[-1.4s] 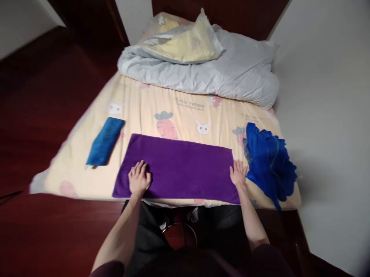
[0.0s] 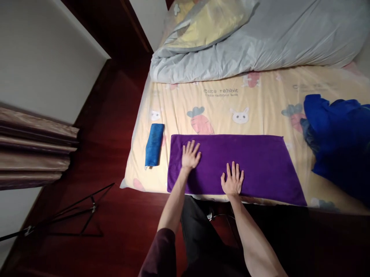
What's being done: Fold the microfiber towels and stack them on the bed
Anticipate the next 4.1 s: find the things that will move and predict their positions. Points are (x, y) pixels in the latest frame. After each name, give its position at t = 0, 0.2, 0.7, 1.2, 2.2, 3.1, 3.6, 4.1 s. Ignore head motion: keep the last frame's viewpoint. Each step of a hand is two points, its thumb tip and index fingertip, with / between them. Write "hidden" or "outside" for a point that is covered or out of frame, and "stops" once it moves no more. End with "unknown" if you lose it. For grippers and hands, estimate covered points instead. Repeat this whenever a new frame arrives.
purple microfiber towel: (230, 164) (230, 164) (230, 164) (230, 164) (230, 164) (225, 170) (223, 167) (223, 167)
left hand: (200, 154)/(199, 145) (185, 148)/(182, 140) (226, 154)/(229, 146) (181, 146)/(178, 136) (169, 195)/(165, 185) (168, 194)/(163, 197) (192, 197)/(190, 188) (211, 201)/(215, 190)
right hand: (224, 175)/(228, 164) (224, 175)/(228, 164) (225, 174)/(227, 165) (224, 175)/(228, 164) (265, 190)/(266, 179) (305, 202)/(303, 203) (299, 189)/(300, 180) (263, 152)/(266, 144)

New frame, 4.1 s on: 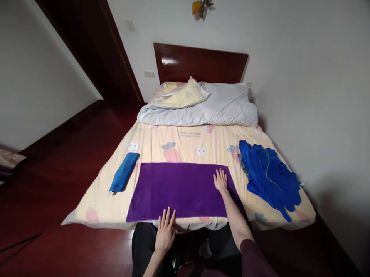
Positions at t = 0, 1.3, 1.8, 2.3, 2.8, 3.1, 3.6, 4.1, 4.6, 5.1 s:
purple microfiber towel: (185, 190) (185, 190) (185, 188) (187, 188) (180, 189) (165, 187) (165, 169) (175, 191) (185, 209) (197, 220)
left hand: (171, 225)/(176, 210) (187, 217)/(187, 216) (186, 218)/(188, 216) (185, 223)/(186, 222) (153, 221)/(157, 224) (118, 197)/(122, 203) (82, 128)/(88, 140) (81, 152)/(87, 137) (87, 171)/(97, 153) (133, 188)/(133, 179)
right hand: (215, 176)/(217, 169) (186, 166)/(185, 165) (186, 162)/(185, 161) (189, 156)/(187, 154) (189, 148)/(188, 148) (198, 142)/(198, 140) (225, 135)/(228, 130) (253, 147)/(254, 139) (268, 174)/(267, 159) (266, 189)/(266, 177)

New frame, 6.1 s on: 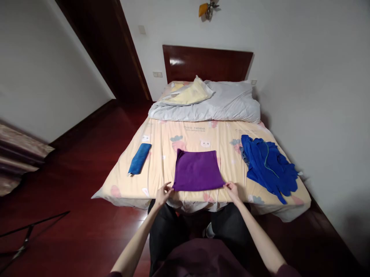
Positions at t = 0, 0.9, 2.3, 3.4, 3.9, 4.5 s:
left hand: (174, 187)/(173, 182) (177, 183)/(174, 183) (178, 155)/(178, 154) (184, 158)/(183, 152) (187, 176)/(186, 168) (173, 202)/(176, 192)
right hand: (223, 183)/(227, 185) (221, 188)/(225, 189) (211, 156)/(212, 156) (206, 158)/(207, 153) (206, 174)/(207, 166) (223, 201)/(221, 192)

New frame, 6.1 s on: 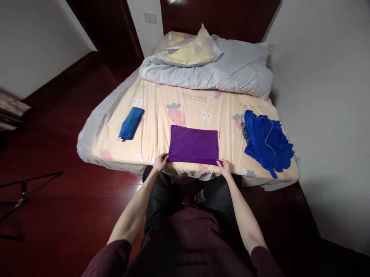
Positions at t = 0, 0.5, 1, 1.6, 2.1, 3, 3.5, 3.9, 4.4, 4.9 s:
left hand: (170, 155)/(170, 155) (169, 155)/(169, 156) (169, 156)/(168, 157) (168, 158)/(168, 160) (168, 156)/(167, 158) (173, 165)/(177, 156) (174, 163)/(178, 154) (168, 160)/(172, 155) (169, 155)/(169, 156) (168, 153)/(168, 158)
right hand: (217, 160)/(217, 160) (216, 158)/(216, 159) (217, 159)/(217, 161) (218, 160)/(218, 164) (218, 159)/(218, 163) (212, 168)/(211, 161) (211, 167)/(206, 159) (217, 166)/(214, 158) (219, 159)/(218, 162) (218, 159)/(218, 163)

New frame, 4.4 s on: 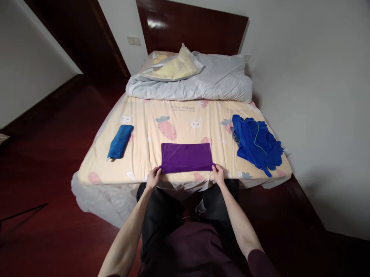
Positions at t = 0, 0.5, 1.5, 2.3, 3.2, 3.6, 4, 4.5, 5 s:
purple microfiber towel: (186, 158) (186, 159) (184, 161) (188, 160) (188, 161) (188, 163) stops
left hand: (162, 169)/(162, 170) (160, 167)/(161, 172) (162, 169)/(161, 171) (171, 177)/(176, 166) (162, 174)/(163, 170) (162, 170)/(160, 176) (161, 170)/(160, 176) (158, 173)/(156, 170) (172, 178)/(177, 168)
right hand: (212, 166)/(212, 169) (212, 166)/(213, 170) (212, 167)/(214, 169) (208, 173)/(201, 167) (210, 171)/(210, 168) (210, 169)/(211, 171) (211, 168)/(211, 172) (216, 169)/(217, 166) (203, 174)/(198, 167)

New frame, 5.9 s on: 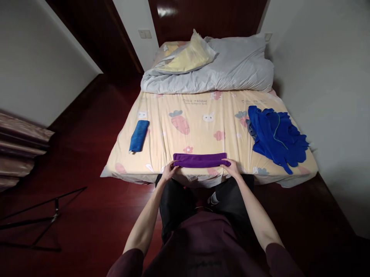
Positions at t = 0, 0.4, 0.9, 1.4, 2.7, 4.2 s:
purple microfiber towel: (200, 160) (200, 160) (200, 160) (200, 160) (200, 159) (124, 135)
left hand: (178, 166)/(179, 162) (176, 157)/(176, 160) (176, 157)/(176, 160) (194, 167)/(196, 157) (183, 151)/(184, 153) (118, 123)/(117, 118)
right hand: (221, 164)/(221, 160) (221, 157)/(223, 158) (222, 157)/(223, 157) (204, 162)/(202, 154) (213, 165)/(208, 155) (132, 148)/(133, 144)

